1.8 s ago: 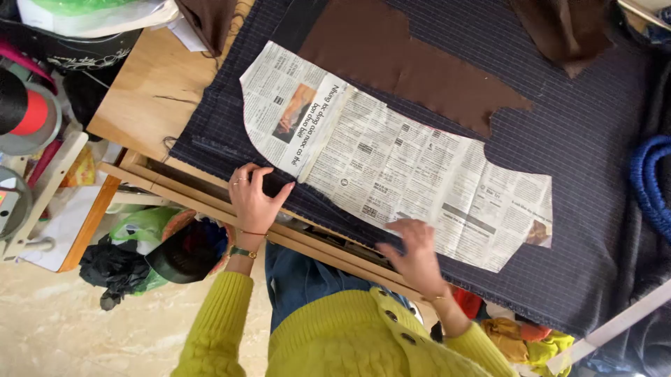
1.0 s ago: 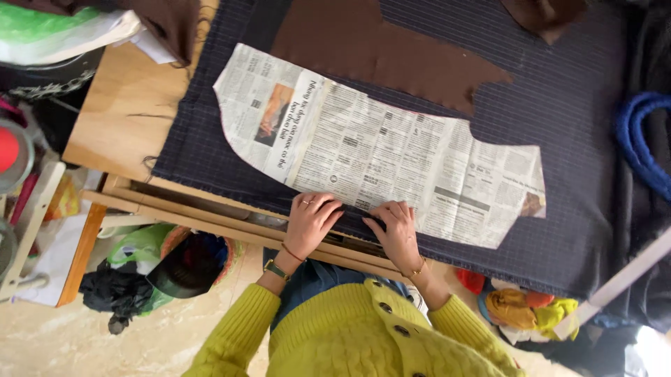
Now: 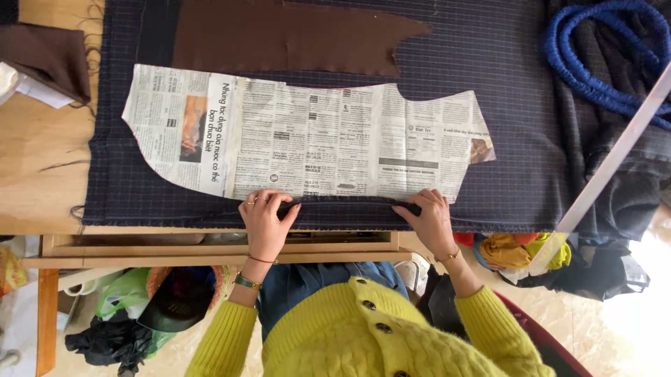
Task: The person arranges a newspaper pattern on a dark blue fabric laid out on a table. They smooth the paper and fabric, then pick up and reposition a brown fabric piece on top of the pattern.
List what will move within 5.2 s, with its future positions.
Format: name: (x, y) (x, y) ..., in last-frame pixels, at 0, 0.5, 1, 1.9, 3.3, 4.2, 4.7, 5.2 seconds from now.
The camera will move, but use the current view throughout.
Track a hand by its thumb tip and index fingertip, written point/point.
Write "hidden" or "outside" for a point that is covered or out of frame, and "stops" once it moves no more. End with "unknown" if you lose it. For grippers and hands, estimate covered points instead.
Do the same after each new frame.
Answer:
dark blue checked fabric: (417, 84) (417, 82) (418, 83) (417, 84) (416, 84) (416, 82) (396, 81) (369, 85)
left hand: (298, 207)/(287, 204) (326, 205)/(317, 204) (325, 206)/(317, 206) (326, 208)/(316, 208) (318, 207)/(308, 208) (315, 221)/(309, 205) (170, 222)/(146, 197) (118, 193)/(106, 199)
right hand: (395, 210)/(408, 207) (394, 211)/(406, 207) (456, 210)/(464, 209) (456, 204)/(466, 204) (453, 206)/(461, 206) (398, 222)/(401, 208) (298, 232)/(293, 223) (242, 232)/(238, 223)

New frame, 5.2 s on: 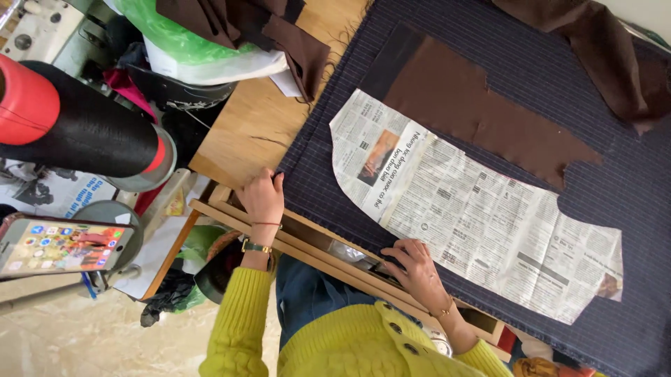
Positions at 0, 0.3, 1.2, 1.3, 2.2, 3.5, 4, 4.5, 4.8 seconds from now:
dark blue checked fabric: (578, 202) (572, 198) (571, 196) (572, 198) (566, 204) stops
left hand: (282, 177)/(271, 178) (276, 170)/(275, 166) (298, 192)/(278, 179) (290, 189)/(269, 178) (287, 200)/(277, 205) (297, 185)/(293, 175) (298, 190)/(293, 183) stops
right hand: (384, 263)/(383, 254) (371, 262)/(370, 250) (350, 246)/(343, 231) (349, 248)/(343, 232) (309, 229)/(305, 202) (318, 197)/(325, 190) (339, 225)/(338, 218) (339, 223)/(343, 218) (347, 213)/(347, 209)

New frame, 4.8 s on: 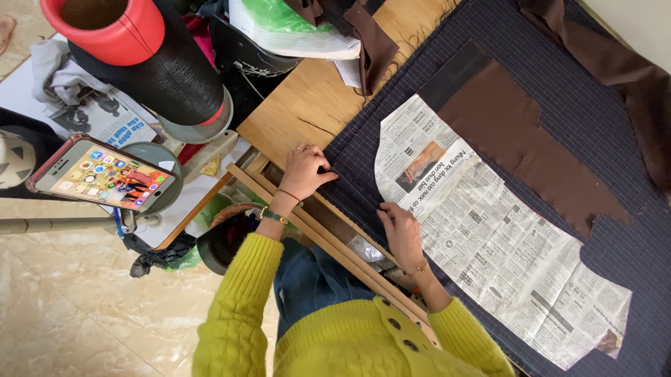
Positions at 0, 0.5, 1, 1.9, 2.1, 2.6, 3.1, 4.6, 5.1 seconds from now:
dark blue checked fabric: (601, 251) (600, 251) (604, 253) (612, 261) (615, 259) (618, 259) (629, 261) (603, 255) (601, 252)
left hand: (336, 177)/(328, 173) (337, 178)/(328, 173) (334, 178)/(329, 157) (366, 224)/(367, 200) (373, 239)/(381, 213) (374, 241)/(377, 211) (389, 259)/(402, 231) (377, 254)/(390, 228) (379, 254)/(391, 227)
right hand: (377, 213)/(378, 208) (378, 213)/(381, 206) (376, 213)/(378, 205) (402, 258)/(412, 243) (421, 259)/(425, 258) (422, 257)/(434, 266) (442, 269)/(453, 264) outside (646, 376)/outside

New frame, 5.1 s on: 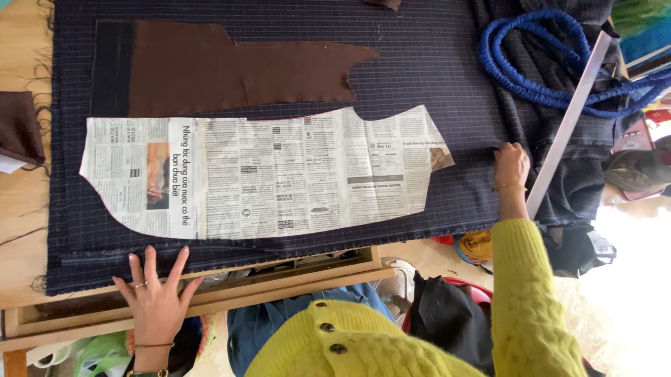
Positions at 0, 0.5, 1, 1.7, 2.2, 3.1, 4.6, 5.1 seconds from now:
right hand: (497, 151)/(500, 154) (501, 150)/(502, 151) (500, 150)/(500, 148) (497, 156)/(501, 155) (497, 157)/(501, 160) (483, 192)/(482, 192) (340, 236)/(339, 227) (350, 228)/(359, 230)

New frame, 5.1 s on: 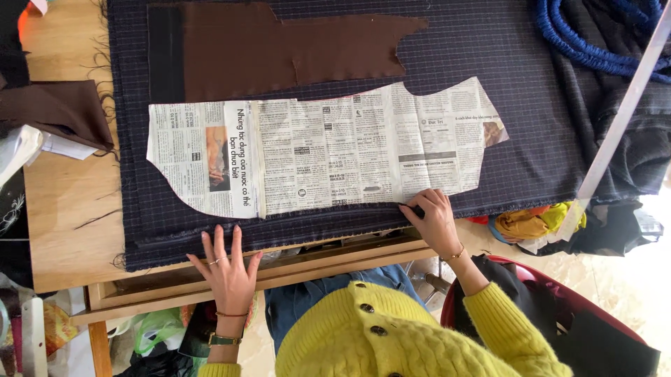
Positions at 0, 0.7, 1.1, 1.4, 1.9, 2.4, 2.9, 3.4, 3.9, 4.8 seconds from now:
left hand: (261, 251)/(238, 229) (271, 253)/(249, 227) (312, 248)/(295, 217) (332, 245)/(326, 214) (315, 220)/(305, 222) (315, 217)/(314, 215) (360, 234)/(360, 211) (382, 235)/(383, 207) (386, 235)/(387, 207) (388, 233)/(391, 207)
right hand: (401, 206)/(411, 208) (405, 205)/(413, 208) (402, 206)/(411, 207) (400, 206)/(409, 206) (400, 206)/(408, 206) (398, 205)/(407, 206) (397, 204)/(407, 204) (411, 211)/(420, 205) (481, 192)/(488, 190) (479, 189)/(489, 187)

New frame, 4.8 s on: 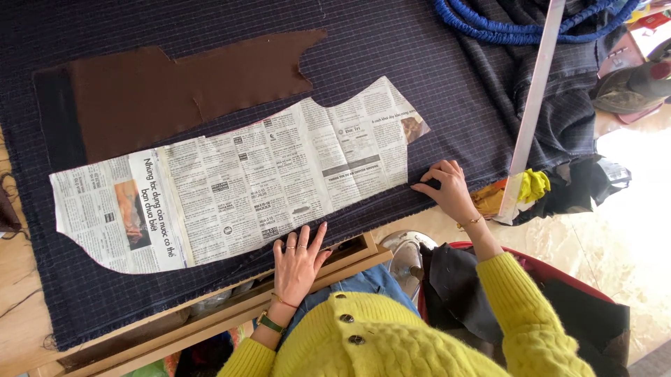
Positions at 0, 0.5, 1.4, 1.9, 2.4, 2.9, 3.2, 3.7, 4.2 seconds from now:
dark blue checked fabric: (329, 90) (329, 89) (327, 90) (328, 90) (325, 91) (304, 106) (295, 114) (280, 121) (274, 123)
left hand: (329, 251)/(325, 225) (328, 251)/(319, 224) (323, 256)/(310, 227) (324, 257)/(312, 228) (316, 261)/(308, 235) (203, 290)/(185, 276) (147, 306)/(139, 300) (101, 298)/(89, 304) (96, 298)/(84, 306)
right hand: (413, 187)/(424, 182) (408, 185)/(419, 184) (423, 178)/(432, 178) (433, 169)/(439, 164) (420, 157)/(430, 137) (254, 282)/(236, 265) (227, 291)/(209, 280) (200, 300)/(189, 284) (191, 271)/(204, 269)

